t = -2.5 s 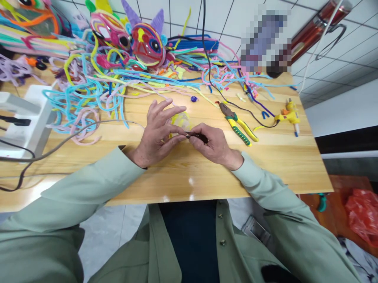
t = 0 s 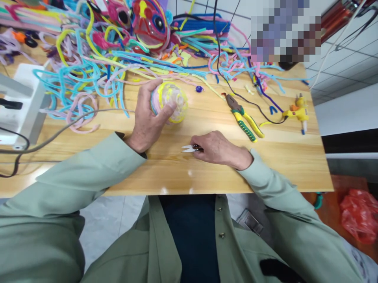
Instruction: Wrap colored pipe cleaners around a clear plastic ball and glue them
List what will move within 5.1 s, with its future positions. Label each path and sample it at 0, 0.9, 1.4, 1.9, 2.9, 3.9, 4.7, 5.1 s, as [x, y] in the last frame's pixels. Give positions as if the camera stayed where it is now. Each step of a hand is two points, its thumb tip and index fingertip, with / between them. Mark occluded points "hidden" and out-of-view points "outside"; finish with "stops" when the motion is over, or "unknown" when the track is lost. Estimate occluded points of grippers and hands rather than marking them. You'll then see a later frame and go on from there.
clear plastic ball wrapped in pipe cleaners: [169, 102] [176, 113] [178, 113] [180, 112] [181, 120] [180, 122] [182, 121] [185, 121]
small black thread snips: [193, 149] [268, 81] [246, 90] [213, 103] [205, 120] [202, 126] [200, 129] [201, 132]
left hand: [175, 104]/[160, 82] [184, 120]/[177, 93] [188, 124]/[179, 95] [191, 128]/[180, 93] [181, 119]/[182, 103] [180, 118]/[182, 108] [190, 131]/[186, 109] [193, 136]/[191, 110]
right hand: [194, 150]/[192, 149] [264, 81]/[263, 87] unknown

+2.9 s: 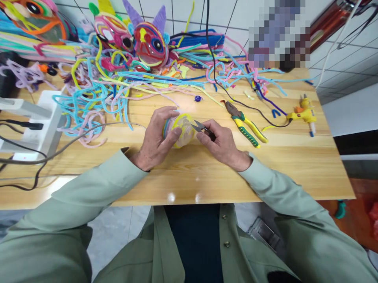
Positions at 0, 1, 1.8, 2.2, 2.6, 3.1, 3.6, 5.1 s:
small black thread snips: [204, 130] [202, 135] [200, 139] [200, 142] stops
left hand: [179, 131]/[181, 115] [178, 130]/[180, 120] [188, 142]/[184, 121] [192, 145]/[188, 122] [192, 145]/[191, 123] [192, 144]/[188, 125] [192, 143]/[188, 125] [187, 142]/[186, 139]
right hand: [195, 133]/[199, 133] [193, 139]/[195, 136] [191, 144]/[197, 141] [191, 147]/[198, 145] [191, 147]/[199, 146] [191, 146]/[199, 147] [190, 144]/[200, 148] [192, 149]/[194, 142]

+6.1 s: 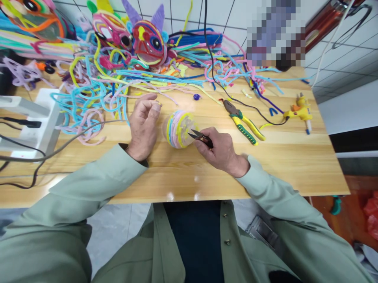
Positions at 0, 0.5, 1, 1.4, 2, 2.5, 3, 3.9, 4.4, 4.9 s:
small black thread snips: [201, 138] [206, 132] [208, 128] [203, 132] [198, 137] stops
left hand: [159, 107]/[159, 108] [177, 138]/[172, 109] [188, 139]/[177, 104] [187, 137]/[175, 108] [190, 142]/[180, 110] [191, 143]/[184, 110] [191, 140]/[185, 116] [191, 140]/[184, 114] [191, 141]/[187, 115] [190, 142]/[183, 117]
right hand: [194, 141]/[196, 137] [197, 137]/[202, 133] [201, 131]/[205, 132] [196, 135]/[201, 137] [191, 141]/[197, 141] [191, 142]/[197, 142] [190, 143]/[197, 142] [190, 140]/[197, 141] stops

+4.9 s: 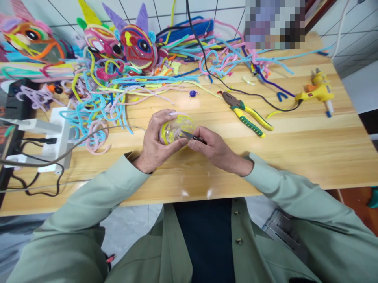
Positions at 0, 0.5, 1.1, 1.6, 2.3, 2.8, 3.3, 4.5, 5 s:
clear plastic ball wrapped in pipe cleaners: [177, 130] [176, 130] [176, 130] [178, 131] [177, 131] [177, 131] [177, 131] [183, 135] [184, 134]
small black thread snips: [194, 138] [193, 137] [196, 134] [194, 136] [193, 138] [193, 138] [197, 130] [190, 125] [190, 125]
left hand: [187, 142]/[177, 118] [187, 141]/[176, 117] [186, 140]/[178, 113] [189, 144]/[179, 112] [188, 141]/[180, 119] [187, 141]/[178, 119] [188, 144]/[178, 114] [193, 145]/[183, 117] [196, 145]/[186, 118]
right hand: [185, 142]/[193, 143] [185, 139]/[193, 143] [189, 139]/[199, 140] [186, 141]/[196, 142] [185, 142]/[194, 144] [184, 141]/[191, 144] [191, 131]/[201, 137] [187, 134]/[190, 138] [190, 134]/[193, 135]

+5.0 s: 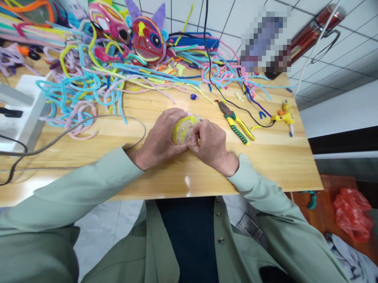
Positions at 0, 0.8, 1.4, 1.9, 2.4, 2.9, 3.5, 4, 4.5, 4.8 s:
clear plastic ball wrapped in pipe cleaners: [185, 130] [183, 129] [181, 129] [179, 127] [180, 125] [176, 120] [176, 121] [177, 123] [171, 121] [170, 123]
left hand: [194, 143]/[191, 116] [193, 142]/[185, 113] [191, 144]/[184, 110] [191, 143]/[183, 108] [188, 144]/[179, 106] [182, 131]/[170, 102] [180, 131]/[174, 103] [185, 135]/[175, 108] [174, 123]/[169, 103] [178, 126]/[170, 104]
right hand: [190, 132]/[192, 134] [197, 129]/[198, 131] [249, 91]/[241, 112] [261, 94]/[253, 96] unknown

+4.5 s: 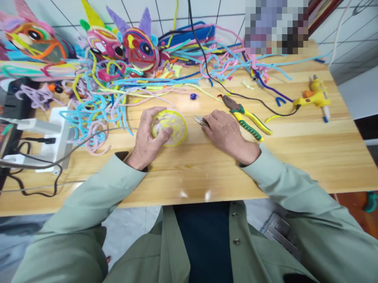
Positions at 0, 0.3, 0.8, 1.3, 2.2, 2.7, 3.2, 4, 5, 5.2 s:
small black thread snips: [203, 122] [203, 121] [203, 124] [222, 111] [189, 137] [188, 135] [187, 135] [186, 135] [191, 133] [203, 125]
left hand: [172, 129]/[164, 110] [177, 132]/[166, 111] [184, 138]/[172, 110] [183, 135]/[169, 111] [186, 144]/[173, 109] [186, 142]/[174, 113] [186, 141]/[173, 115] [185, 138]/[170, 114] [186, 138]/[168, 111] [188, 141]/[167, 109]
right hand: [205, 125]/[205, 123] [208, 122]/[205, 122] [194, 130]/[200, 130] [210, 108]/[209, 108] [187, 139]/[194, 145] [184, 138]/[192, 143] [183, 137]/[192, 143] [183, 135]/[191, 143] [188, 134]/[198, 142] [200, 126]/[208, 133]

